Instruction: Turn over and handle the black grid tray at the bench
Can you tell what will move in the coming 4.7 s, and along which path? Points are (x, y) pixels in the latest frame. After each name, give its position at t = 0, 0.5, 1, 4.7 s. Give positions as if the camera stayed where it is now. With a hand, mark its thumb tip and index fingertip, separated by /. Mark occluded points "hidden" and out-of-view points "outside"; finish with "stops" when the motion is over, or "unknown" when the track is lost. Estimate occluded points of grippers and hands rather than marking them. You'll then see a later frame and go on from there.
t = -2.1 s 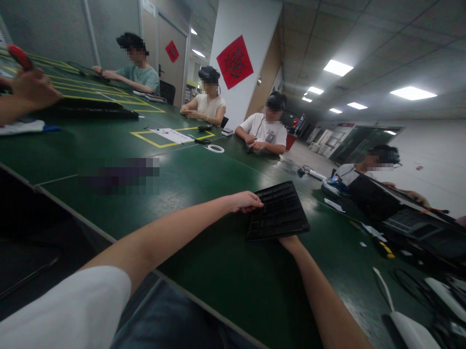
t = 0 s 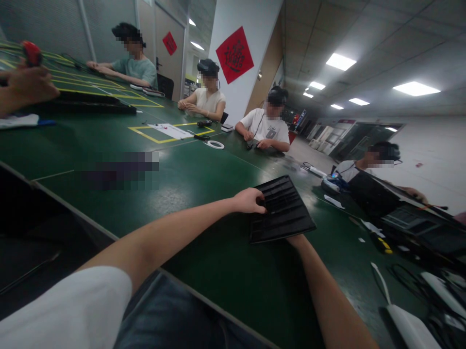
black grid tray: (281, 208) (224, 180) (277, 201) (280, 209)
left hand: (265, 210)/(263, 202) (226, 181)/(218, 176) (263, 203)/(257, 198) (262, 198)/(261, 198)
right hand: (277, 219)/(275, 208) (302, 219)/(314, 215) (273, 214)/(274, 205) (275, 217)/(271, 205)

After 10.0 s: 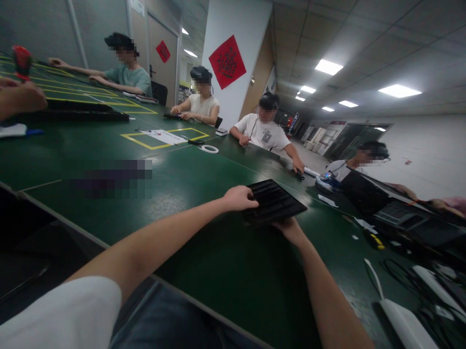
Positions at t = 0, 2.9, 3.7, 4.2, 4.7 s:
black grid tray: (272, 202) (272, 211) stops
left hand: (257, 204)/(251, 202) (255, 211)/(257, 213) (258, 204)/(252, 210) (254, 207)/(258, 205) (262, 212)/(257, 200)
right hand: (272, 219)/(273, 208) (267, 209)/(266, 202) (267, 212)/(266, 206) unknown

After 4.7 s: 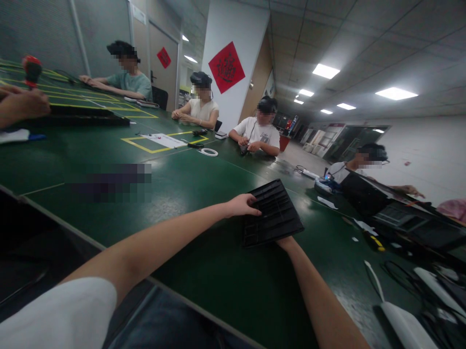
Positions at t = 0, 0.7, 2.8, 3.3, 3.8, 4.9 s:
black grid tray: (272, 213) (234, 180) (270, 212) stops
left hand: (261, 214)/(257, 202) (230, 184)/(221, 182) (248, 198)/(250, 197) (257, 206)/(256, 205) (259, 207)/(253, 210) (256, 209)/(252, 212)
right hand: (266, 221)/(266, 208) (293, 220)/(298, 214) unknown

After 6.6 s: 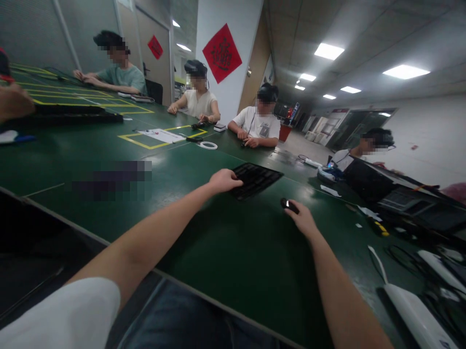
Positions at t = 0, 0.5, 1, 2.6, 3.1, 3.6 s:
black grid tray: (253, 179) (240, 183) (228, 187) (267, 214) (270, 216) (256, 212)
small black mouse-like device: (289, 206) (325, 221) (304, 220) hidden hidden (271, 222)
right hand: (286, 210)/(288, 202) (320, 220)/(334, 220) (300, 224)/(305, 217) unknown

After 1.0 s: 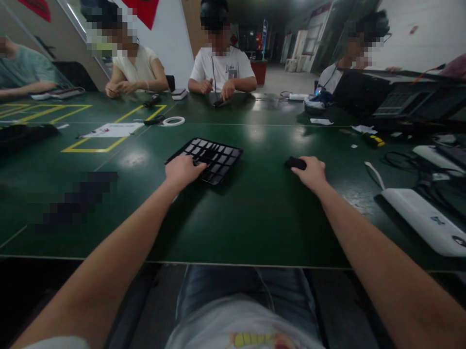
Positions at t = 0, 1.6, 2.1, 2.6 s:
black grid tray: (205, 161) (254, 173) (258, 174) (242, 176)
small black mouse-like device: (296, 164) hidden hidden (260, 180)
left hand: (207, 164)/(195, 171) (245, 188)/(240, 176) (247, 189)/(238, 177) (246, 190)/(242, 177)

